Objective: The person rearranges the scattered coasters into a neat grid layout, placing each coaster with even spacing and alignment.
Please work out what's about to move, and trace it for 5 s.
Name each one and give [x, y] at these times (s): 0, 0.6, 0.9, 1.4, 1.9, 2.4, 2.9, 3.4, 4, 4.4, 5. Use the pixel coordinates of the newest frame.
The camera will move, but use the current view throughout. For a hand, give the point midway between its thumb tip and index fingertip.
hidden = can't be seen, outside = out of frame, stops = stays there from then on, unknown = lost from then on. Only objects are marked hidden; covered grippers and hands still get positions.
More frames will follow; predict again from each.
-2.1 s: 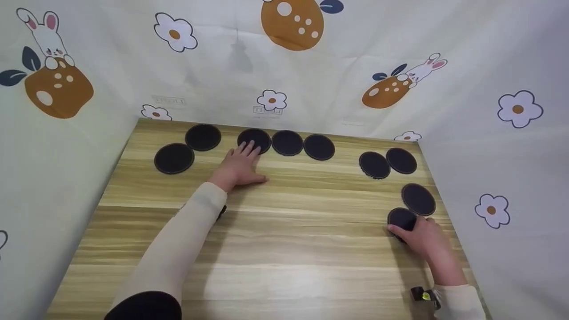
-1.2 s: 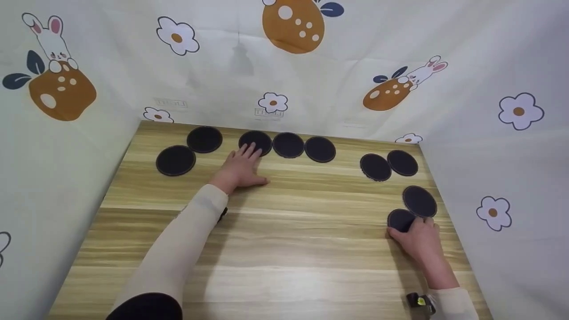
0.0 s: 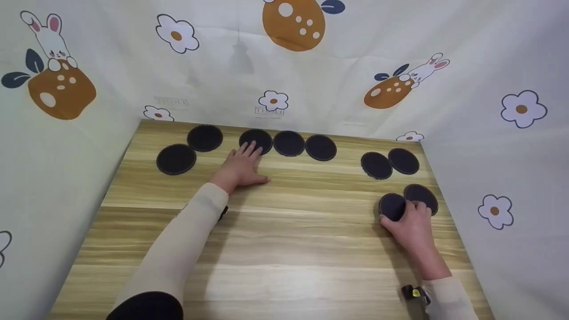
round black coaster: [395, 209] [379, 200] [370, 197] [354, 191] [342, 184] [333, 180] [327, 177] stops
right hand: [391, 213] [376, 203] [367, 200] [351, 194] [339, 188] [329, 184] [323, 181] [319, 179] stops

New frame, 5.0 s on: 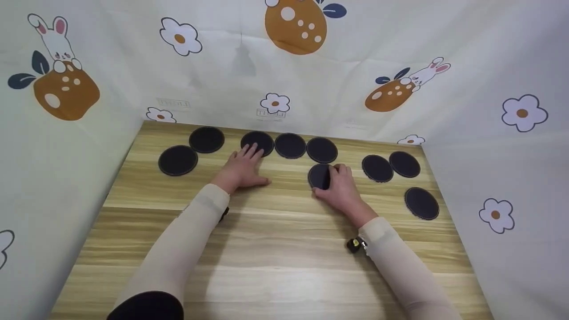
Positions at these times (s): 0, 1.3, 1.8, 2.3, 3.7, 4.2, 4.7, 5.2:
right hand: [319, 180] [317, 179] [337, 182] [374, 188] [414, 195] [416, 203] stops

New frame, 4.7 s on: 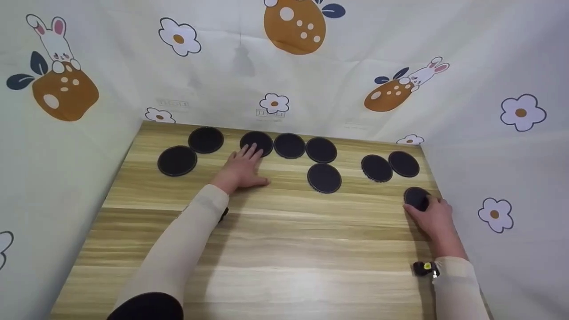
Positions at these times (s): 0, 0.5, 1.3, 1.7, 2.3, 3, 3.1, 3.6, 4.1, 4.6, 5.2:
round black coaster: [421, 203] [420, 203] [416, 198] [407, 193] [391, 186] [373, 180] [370, 179] [354, 176] [340, 174] [321, 173] [305, 172]
right hand: [415, 203] [414, 204] [412, 201] [403, 195] [385, 189] [368, 185] [366, 184] [349, 180] [334, 178] [315, 177] [300, 176]

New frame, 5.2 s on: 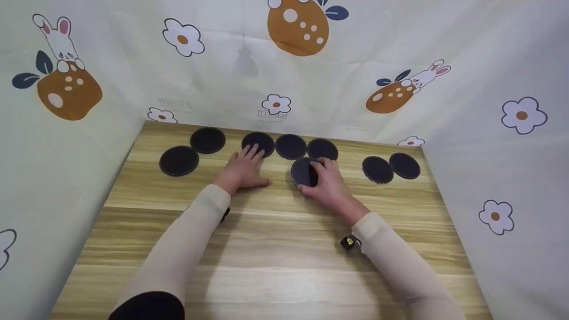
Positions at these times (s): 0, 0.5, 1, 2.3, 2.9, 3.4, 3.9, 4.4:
round black coaster: [307, 172] [298, 172] [291, 170] stops
right hand: [301, 177] [292, 176] [285, 175] [284, 177] [283, 177] [283, 178] [296, 179] [305, 180]

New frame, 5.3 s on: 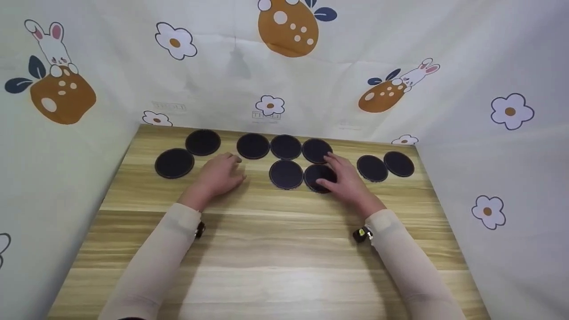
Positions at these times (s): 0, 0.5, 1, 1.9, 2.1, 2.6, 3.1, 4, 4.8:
round black coaster: [174, 164] [174, 164] [174, 164] [175, 163] [176, 163] [176, 163] [184, 165] [217, 165] [238, 171]
left hand: [239, 171] [235, 175] [225, 172] [181, 162] [182, 164] [181, 165] [188, 168] [220, 168] [240, 173]

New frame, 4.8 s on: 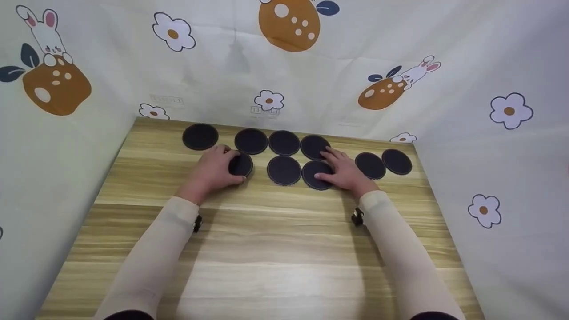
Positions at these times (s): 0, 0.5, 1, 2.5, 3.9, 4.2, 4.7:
round black coaster: [236, 166] [245, 167] stops
left hand: [238, 168] [248, 169] [252, 170] [253, 171] [201, 136] stops

